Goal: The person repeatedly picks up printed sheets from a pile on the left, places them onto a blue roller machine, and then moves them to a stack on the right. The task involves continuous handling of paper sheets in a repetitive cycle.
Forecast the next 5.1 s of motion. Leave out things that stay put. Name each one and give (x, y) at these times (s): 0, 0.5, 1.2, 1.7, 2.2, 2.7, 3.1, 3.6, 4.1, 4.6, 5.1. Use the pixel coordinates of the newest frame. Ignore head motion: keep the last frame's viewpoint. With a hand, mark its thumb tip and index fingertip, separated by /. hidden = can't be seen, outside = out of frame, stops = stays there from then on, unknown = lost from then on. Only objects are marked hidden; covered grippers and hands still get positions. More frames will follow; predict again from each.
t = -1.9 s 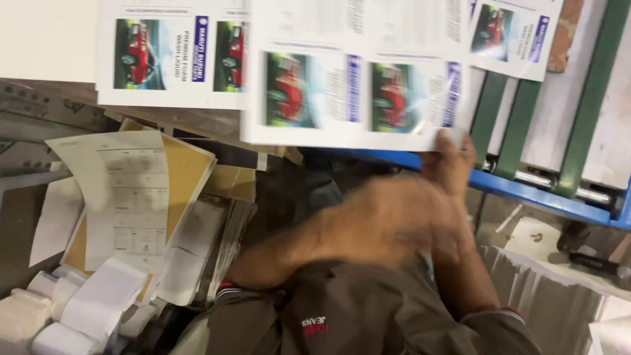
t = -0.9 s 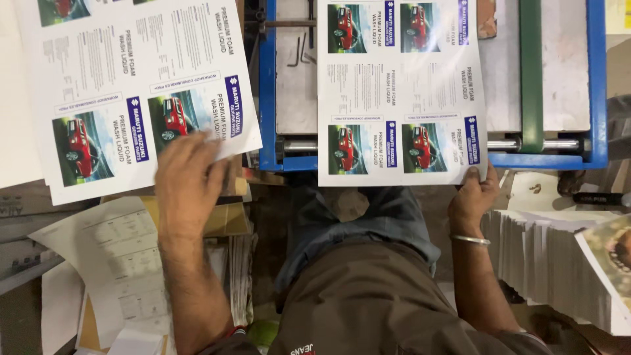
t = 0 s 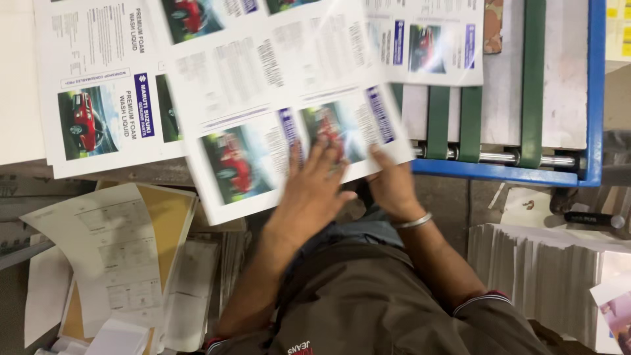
printed car label sheet: (281, 69) (411, 71) (413, 90) (395, 42) (395, 42) hidden hidden hidden hidden hidden hidden
printed car label sheet: (104, 54) (145, 49) (163, 43) (150, 69) (347, 71) (413, 98) (406, 107) (380, 51) (380, 51) hidden hidden
printed car label sheet: hidden hidden hidden (242, 119) (242, 119) (143, 60) (161, 47) (134, 71) (336, 50) (422, 67) (424, 91)
left hand: (351, 193)/(342, 161) (220, 136)/(215, 135) (228, 136)/(222, 121) (217, 134)/(219, 117) (266, 157)/(250, 133) (204, 131)/(192, 137) (239, 140)/(228, 132) (212, 131)/(207, 127) (400, 236)/(417, 206) (408, 212)/(415, 191) (398, 227)/(412, 218)
right hand: (374, 149)/(374, 125) (477, 145)/(484, 135) (461, 170)/(465, 161) (392, 165)/(384, 152) (445, 138)/(455, 118) (474, 180)/(484, 167) (457, 192)/(459, 181) (413, 164)/(406, 155) (421, 132)/(424, 124) (469, 153)/(480, 139) (464, 174)/(477, 160)

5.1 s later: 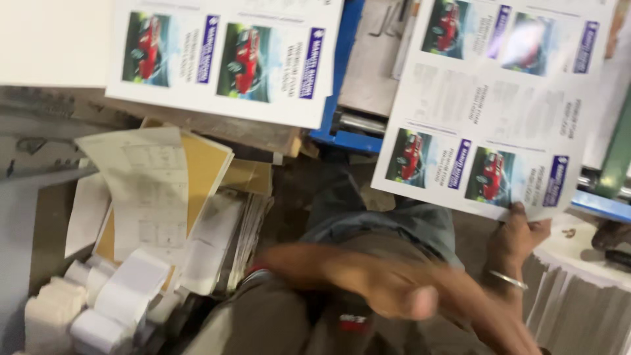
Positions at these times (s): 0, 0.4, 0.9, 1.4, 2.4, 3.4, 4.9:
printed car label sheet: (493, 104) (481, 78) (480, 39) (480, 39) hidden hidden hidden
printed car label sheet: (222, 39) (226, 22) (255, 66) (461, 55) (481, 86) (530, 46) hidden
printed car label sheet: hidden hidden (115, 75) (115, 75) (241, 2) (343, 56) (492, 50)
printed car label sheet: hidden hidden hidden hidden hidden (186, 11) (232, 21)
left hand: (441, 244)/(461, 238) (286, 142)/(285, 116) (321, 122)/(322, 108) (302, 94)/(300, 73) (290, 123)/(290, 111) (285, 98)/(277, 85) (302, 123)/(301, 116)
right hand: (513, 201)/(532, 189) (507, 169)/(517, 158) (423, 161)/(416, 136) (527, 147)/(542, 133) (527, 187)/(535, 182) (404, 127)/(405, 115) (474, 157)/(468, 147)

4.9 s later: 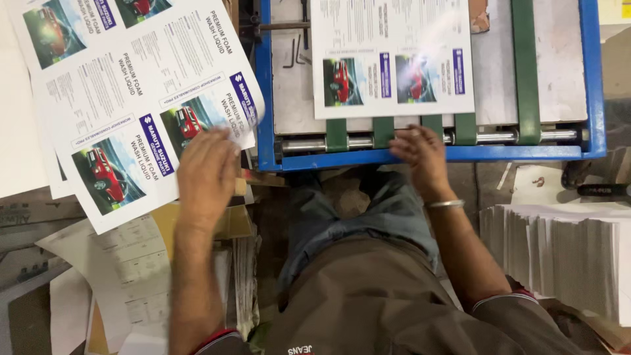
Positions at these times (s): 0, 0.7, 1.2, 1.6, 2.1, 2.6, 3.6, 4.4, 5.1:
printed car label sheet: (133, 79) (390, 52) (391, 106) (395, 75) (383, 28) (383, 28) hidden hidden hidden
printed car label sheet: hidden (126, 58) (122, 68) (131, 62) (174, 79) (368, 64) (398, 79) (421, 35) hidden
printed car label sheet: hidden hidden hidden hidden (51, 115) (51, 115) (137, 60) (273, 83) (409, 84)
printed car label sheet: hidden hidden hidden hidden hidden hidden hidden (92, 105) (126, 66)
left hand: (234, 149)/(232, 143) (227, 147)/(224, 136) (209, 146)/(200, 145) (230, 147)/(217, 134) (259, 157)/(262, 144) (236, 154)/(228, 136) (234, 143)/(222, 139) (342, 190)/(328, 149) (200, 140)/(193, 142)
right hand: (412, 128)/(407, 121) (463, 124)/(467, 111) (457, 186)/(458, 176) (459, 150)/(461, 145) (363, 159)/(352, 141) (454, 122)/(458, 110) (462, 151)/(467, 141) (386, 127)/(384, 109) (480, 161)/(487, 151)

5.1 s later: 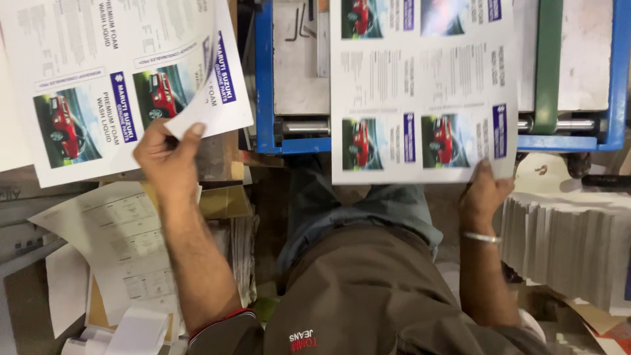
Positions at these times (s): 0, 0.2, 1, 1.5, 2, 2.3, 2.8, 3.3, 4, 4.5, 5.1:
printed car label sheet: (419, 77) (403, 104) (404, 24) (404, 24) hidden hidden hidden hidden hidden hidden hidden
printed car label sheet: (118, 44) (124, 40) (90, 46) (299, 66) (427, 53) (403, 95) (400, 51) (433, 38) hidden hidden hidden
printed car label sheet: hidden hidden (201, 72) (201, 72) (126, 43) (129, 46) (131, 56) (259, 73) (423, 64) (406, 92) (431, 36)
printed car label sheet: hidden hidden hidden hidden hidden hidden hidden (82, 95) (127, 57) (130, 48) (107, 51)
left hand: (198, 128)/(190, 129) (190, 131)/(187, 135) (147, 120)/(143, 115) (313, 171)/(294, 139) (210, 136)/(201, 139) (212, 138)/(201, 137) (217, 142)/(210, 125) (357, 173)/(354, 151) (215, 129)/(204, 135) (205, 129)/(193, 136) (174, 113)/(174, 111)
right hand: (485, 160)/(493, 151) (469, 189)/(471, 179) (428, 148)/(422, 137) (408, 125)/(407, 109) (476, 139)/(486, 128) (457, 182)/(463, 169) (449, 137)/(444, 132) (367, 135)/(363, 114) (494, 143)/(502, 127) (465, 176)/(470, 165) (442, 150)/(435, 141)

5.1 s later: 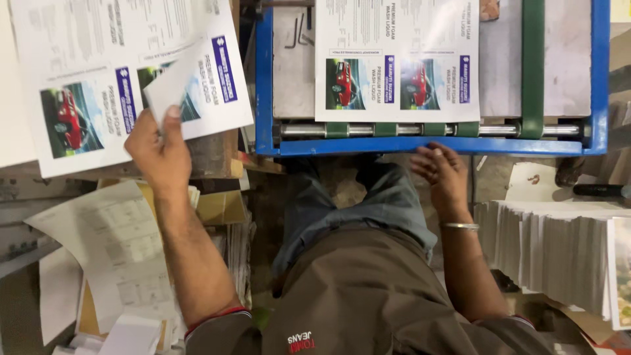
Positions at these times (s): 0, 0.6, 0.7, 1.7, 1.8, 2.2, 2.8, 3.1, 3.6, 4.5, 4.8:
printed car label sheet: (113, 44) (278, 58) (326, 74) (383, 65) (382, 58) (388, 19) (388, 19) hidden hidden hidden hidden
printed car label sheet: (219, 79) (219, 79) (219, 79) (105, 16) (107, 13) (110, 20) (363, 60) (401, 63) (400, 77) (398, 17) (398, 17)
printed car label sheet: hidden hidden hidden hidden hidden hidden (135, 28) (115, 23) (125, 7) (208, 51) (356, 22)
left hand: (176, 106)/(176, 105) (304, 151)/(293, 122) (246, 123)/(227, 96) (205, 113)/(191, 112) (208, 115)/(191, 113) (162, 105)/(161, 95) (264, 124)/(244, 94) (210, 115)/(210, 104) (214, 117)/(208, 112) (318, 129)/(321, 124) (270, 120)/(254, 97)
right hand: (437, 151)/(431, 142) (396, 126)/(392, 111) (435, 130)/(437, 114) (439, 144)/(443, 133) (437, 135)/(434, 129) (414, 148)/(409, 138) (447, 127)/(453, 111) (462, 144)/(472, 131) (452, 165)/(454, 153) (356, 132)/(350, 110) (436, 100)/(442, 90)

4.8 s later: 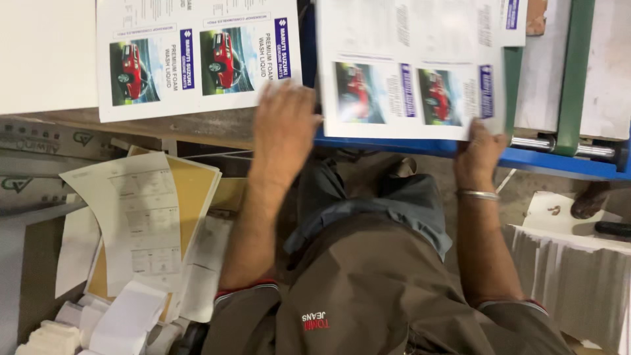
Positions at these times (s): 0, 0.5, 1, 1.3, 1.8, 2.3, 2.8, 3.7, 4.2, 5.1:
printed car label sheet: (409, 35) (442, 94) (441, 79) (448, 44) (472, 20) hidden hidden hidden hidden hidden
printed car label sheet: (197, 30) (199, 4) (214, 1) outside (315, 37) (436, 59) (446, 99) outside outside hidden
printed car label sheet: hidden hidden hidden hidden (144, 7) (144, 7) (205, 3) (213, 19) (360, 69) (441, 81)
printed car label sheet: hidden hidden hidden hidden hidden hidden hidden (111, 61) (111, 61) (198, 5)
left hand: (321, 117)/(309, 94) (284, 94)/(272, 97) (283, 101)/(271, 101) (281, 101)/(270, 92) (359, 148)/(364, 125) (272, 103)/(272, 95) (275, 113)/(275, 96) (278, 104)/(280, 84) (298, 115)/(287, 88) (256, 104)/(245, 108)
right hand: (476, 118)/(484, 108) (491, 179)/(496, 166) (488, 160)/(487, 153) (486, 133)/(479, 130) (376, 146)/(365, 126) (498, 131)/(505, 117) (480, 195)/(487, 183) (418, 146)/(407, 132) (480, 137)/(484, 123) (493, 174)/(496, 162)

